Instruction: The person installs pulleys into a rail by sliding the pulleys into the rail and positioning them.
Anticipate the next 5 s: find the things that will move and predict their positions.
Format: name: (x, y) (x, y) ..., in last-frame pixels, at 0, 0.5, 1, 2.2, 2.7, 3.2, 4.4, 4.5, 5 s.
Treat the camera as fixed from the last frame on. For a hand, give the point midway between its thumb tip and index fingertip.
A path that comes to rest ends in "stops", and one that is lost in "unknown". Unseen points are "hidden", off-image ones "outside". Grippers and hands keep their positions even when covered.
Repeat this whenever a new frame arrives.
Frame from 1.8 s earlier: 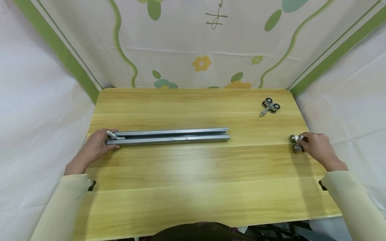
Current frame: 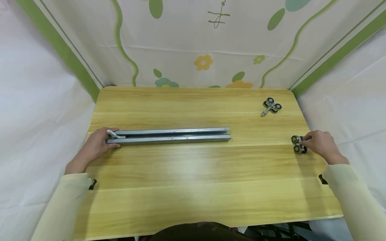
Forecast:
four-wheel metal pulley: (300, 144) (299, 144) (293, 141) (265, 136) (254, 136) (247, 135) (239, 135) (238, 135) (235, 135)
right hand: (306, 143) (306, 143) (298, 140) (270, 135) (258, 135) (252, 134) (243, 134) (242, 134) (238, 135)

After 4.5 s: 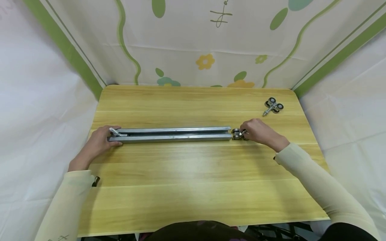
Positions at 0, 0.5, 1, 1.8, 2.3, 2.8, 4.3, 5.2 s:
four-wheel metal pulley: (239, 135) (236, 135) (236, 134) (232, 134) (231, 133) (228, 133) (219, 132) (209, 132)
right hand: (244, 134) (239, 134) (237, 134) (233, 134) (231, 134) (227, 134) (219, 133) (208, 134)

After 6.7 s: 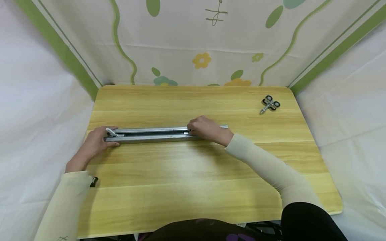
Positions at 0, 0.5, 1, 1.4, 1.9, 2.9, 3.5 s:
four-wheel metal pulley: (190, 132) (182, 132) (176, 133) (173, 133) stops
right hand: (190, 134) (182, 135) (175, 135) (172, 135) (170, 135) (171, 133) (211, 109)

